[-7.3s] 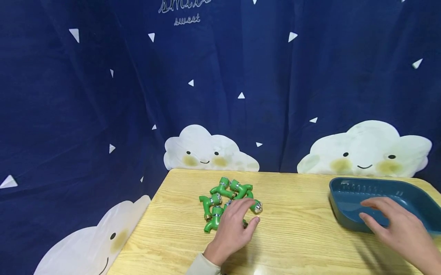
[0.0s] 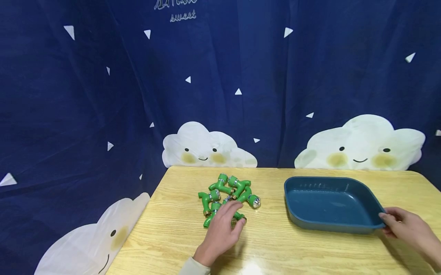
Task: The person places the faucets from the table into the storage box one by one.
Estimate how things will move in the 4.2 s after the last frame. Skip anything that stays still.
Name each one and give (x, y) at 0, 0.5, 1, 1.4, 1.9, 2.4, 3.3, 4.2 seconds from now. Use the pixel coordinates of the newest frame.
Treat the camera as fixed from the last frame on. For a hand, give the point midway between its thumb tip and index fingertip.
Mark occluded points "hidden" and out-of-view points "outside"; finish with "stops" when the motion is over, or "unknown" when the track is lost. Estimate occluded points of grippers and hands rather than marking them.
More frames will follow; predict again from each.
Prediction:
dark teal storage box: (333, 204) (326, 204) (321, 205) (322, 205) (322, 205) (322, 204) (318, 206) (309, 206)
right hand: (383, 212) (372, 213) (370, 213) (373, 208) (370, 198) (362, 194) (357, 197) (347, 197)

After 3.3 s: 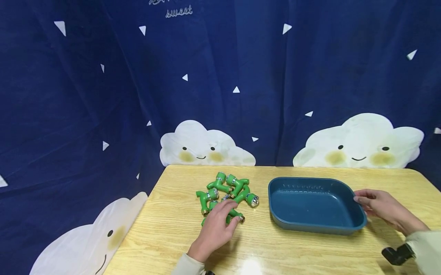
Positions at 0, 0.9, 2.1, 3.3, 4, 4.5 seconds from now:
dark teal storage box: (316, 205) (307, 205) (303, 205) (296, 204) stops
right hand: (356, 195) (345, 196) (341, 196) (334, 198) stops

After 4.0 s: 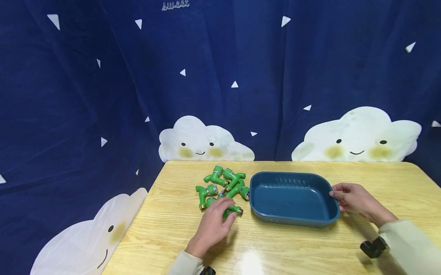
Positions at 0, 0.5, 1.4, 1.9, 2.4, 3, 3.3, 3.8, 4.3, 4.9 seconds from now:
green plastic faucet: (204, 193) (204, 193) (204, 193) (204, 193) (204, 193) (204, 193) (203, 194) (203, 194) (198, 194) (193, 194)
left hand: (238, 208) (236, 207) (231, 205) (228, 203) (220, 199) (206, 192) (203, 194) (204, 196) (203, 195) (199, 194)

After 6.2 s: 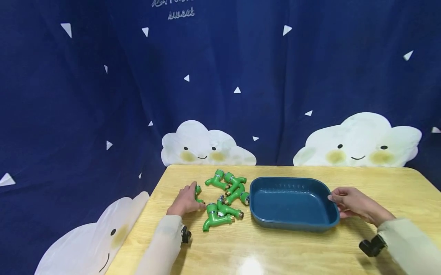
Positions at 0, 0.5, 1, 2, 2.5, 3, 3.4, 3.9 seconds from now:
green plastic faucet: (196, 195) (197, 194) (197, 194) (194, 195) (200, 190) (217, 195) (222, 196) (228, 194)
left hand: (203, 193) (203, 194) (203, 194) (199, 193) (207, 188) (223, 193) (228, 195) (234, 193)

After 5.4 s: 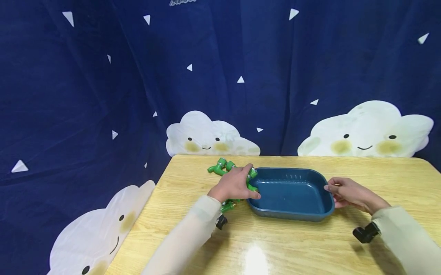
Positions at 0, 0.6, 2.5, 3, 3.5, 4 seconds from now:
green plastic faucet: (251, 181) (266, 182) (275, 181) (275, 182) (273, 192) (272, 196)
left hand: (258, 178) (274, 182) (281, 183) (280, 187) stops

